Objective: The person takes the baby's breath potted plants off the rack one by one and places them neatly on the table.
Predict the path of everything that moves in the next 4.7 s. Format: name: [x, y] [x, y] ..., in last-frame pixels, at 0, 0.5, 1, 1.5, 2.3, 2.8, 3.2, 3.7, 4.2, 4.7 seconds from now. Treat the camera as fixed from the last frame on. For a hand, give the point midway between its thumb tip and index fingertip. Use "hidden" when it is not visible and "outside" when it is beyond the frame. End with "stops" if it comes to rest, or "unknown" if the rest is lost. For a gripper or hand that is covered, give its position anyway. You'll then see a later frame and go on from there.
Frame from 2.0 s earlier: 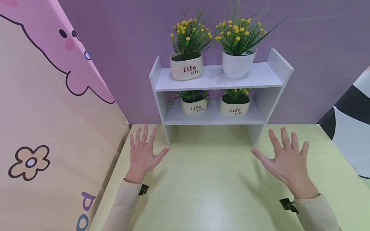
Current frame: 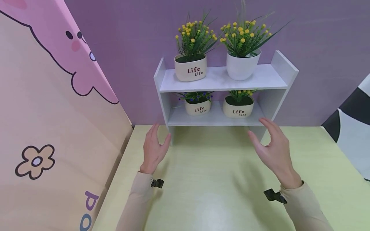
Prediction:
left hand: [172, 128] [176, 126] [176, 124] [178, 120] [177, 116] stops
right hand: [258, 126] [253, 122] [251, 117] [250, 107] [242, 93] [237, 86] [236, 81] [232, 78] [225, 76] [218, 73]

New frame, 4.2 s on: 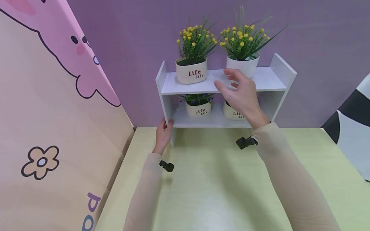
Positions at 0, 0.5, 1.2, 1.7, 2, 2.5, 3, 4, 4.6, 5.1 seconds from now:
right hand: [225, 78] [218, 76] [217, 73] [213, 69] [210, 68] [207, 67] [204, 68] [202, 69] [205, 69] [202, 72]

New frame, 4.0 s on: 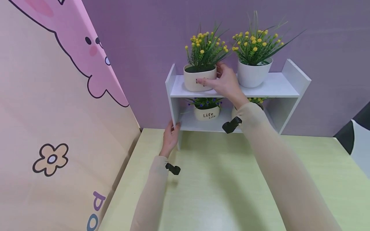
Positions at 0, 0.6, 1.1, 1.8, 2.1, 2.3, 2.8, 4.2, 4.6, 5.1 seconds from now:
cream oval "Life" pot with yellow flowers: [200, 73] [202, 73] [200, 75] [199, 78] [198, 79] [198, 80] [196, 84] [193, 95] [192, 98] [192, 103]
right hand: [212, 73] [215, 73] [212, 75] [214, 77] [212, 78] [211, 79] [211, 83] [207, 93] [206, 96] [206, 101]

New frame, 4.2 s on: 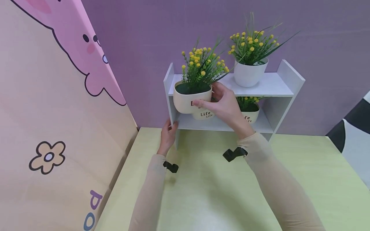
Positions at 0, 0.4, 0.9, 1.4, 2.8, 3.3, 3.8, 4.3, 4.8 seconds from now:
cream oval "Life" pot with yellow flowers: [193, 94] [192, 97] [192, 102] [191, 106] [190, 115] [189, 120] [189, 124] [190, 127] [190, 130]
right hand: [206, 91] [205, 95] [205, 100] [204, 104] [201, 114] [201, 118] [200, 122] [201, 125] [201, 127]

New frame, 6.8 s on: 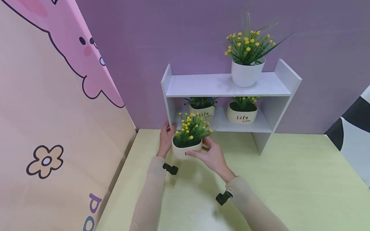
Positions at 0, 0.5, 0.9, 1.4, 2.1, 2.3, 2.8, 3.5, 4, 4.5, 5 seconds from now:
cream oval "Life" pot with yellow flowers: [187, 146] [188, 149] [188, 153] [188, 156] [190, 161] [190, 162] stops
right hand: [198, 143] [199, 146] [198, 149] [198, 153] [200, 157] [200, 158] [199, 158] [200, 160] [201, 159] [204, 157] [206, 153]

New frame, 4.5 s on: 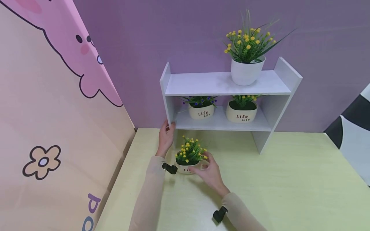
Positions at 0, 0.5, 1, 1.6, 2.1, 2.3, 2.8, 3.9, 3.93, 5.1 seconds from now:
right hand: [203, 157] [206, 152] [208, 148] [211, 141] [217, 134] [220, 129] [227, 118] [255, 84] [256, 83] [260, 69]

